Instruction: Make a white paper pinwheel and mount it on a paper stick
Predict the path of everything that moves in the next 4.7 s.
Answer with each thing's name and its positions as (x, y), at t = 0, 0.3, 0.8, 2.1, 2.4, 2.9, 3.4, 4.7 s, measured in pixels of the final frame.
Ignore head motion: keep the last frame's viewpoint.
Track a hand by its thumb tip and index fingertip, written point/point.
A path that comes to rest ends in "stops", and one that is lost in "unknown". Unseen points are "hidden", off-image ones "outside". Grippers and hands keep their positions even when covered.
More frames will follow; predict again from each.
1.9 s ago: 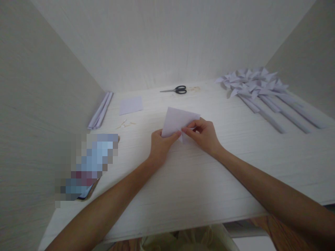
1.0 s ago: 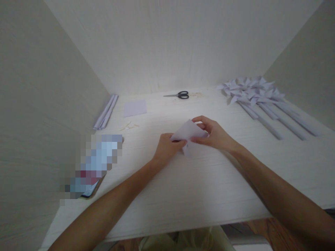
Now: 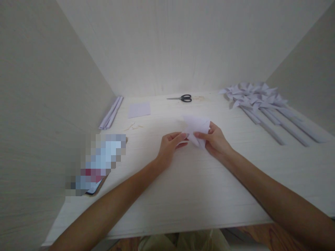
white paper pinwheel: (194, 130) (191, 129) (190, 130) (184, 129) stops
left hand: (187, 134)/(190, 135) (187, 137)/(186, 138) (185, 136)/(184, 135) (179, 132)/(178, 132) (177, 130)/(176, 131) (180, 133)/(179, 133) (182, 133)/(181, 132) (183, 134)/(182, 133)
right hand: (195, 133)/(198, 123) (191, 133)/(197, 125) (188, 135)/(196, 127) (195, 130)/(200, 119) (193, 142)/(192, 139) (190, 136)/(191, 136) (188, 134)/(190, 135) (186, 133)/(189, 138)

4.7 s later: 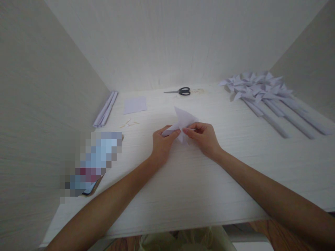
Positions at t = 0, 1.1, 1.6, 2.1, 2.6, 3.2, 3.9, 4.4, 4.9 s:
white paper pinwheel: (182, 124) (183, 124) (184, 125) (188, 134) (191, 142) (191, 142) (188, 127) (186, 128) (185, 128)
left hand: (180, 130)/(179, 129) (181, 131)/(180, 130) (181, 131)/(180, 130) (183, 137)/(181, 138) (187, 143)/(185, 144) (189, 141)/(187, 139) (181, 128)/(181, 127) stops
right hand: (183, 129)/(187, 134) (183, 130)/(186, 134) (183, 131)/(186, 134) (195, 131)/(196, 124) (192, 143)/(192, 142) (192, 143)/(194, 142) (189, 127)/(190, 126) (186, 129)/(189, 132) (185, 129)/(187, 133)

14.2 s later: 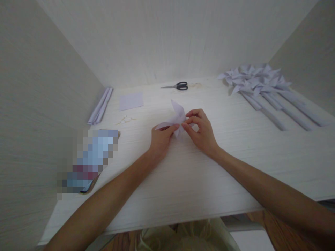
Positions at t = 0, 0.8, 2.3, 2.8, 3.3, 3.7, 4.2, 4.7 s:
white paper pinwheel: (178, 119) (177, 120) (171, 160) (173, 168) (176, 146) (167, 118) (167, 115) (173, 119)
wooden toothpick: hidden hidden (122, 119) (130, 119) (155, 113) (185, 106) (185, 119) (179, 125)
left hand: (180, 125)/(178, 123) (179, 125)/(178, 124) (165, 158)/(171, 153) (160, 168)/(175, 160) (167, 147)/(177, 137) (167, 121)/(163, 118) (167, 118)/(164, 117) (172, 121)/(171, 119)
right hand: (183, 123)/(184, 128) (183, 124)/(184, 127) (129, 117)/(126, 118) (133, 119)/(133, 122) (154, 103)/(151, 98) (190, 105)/(192, 98) (189, 125)/(187, 121) (184, 126)/(180, 124)

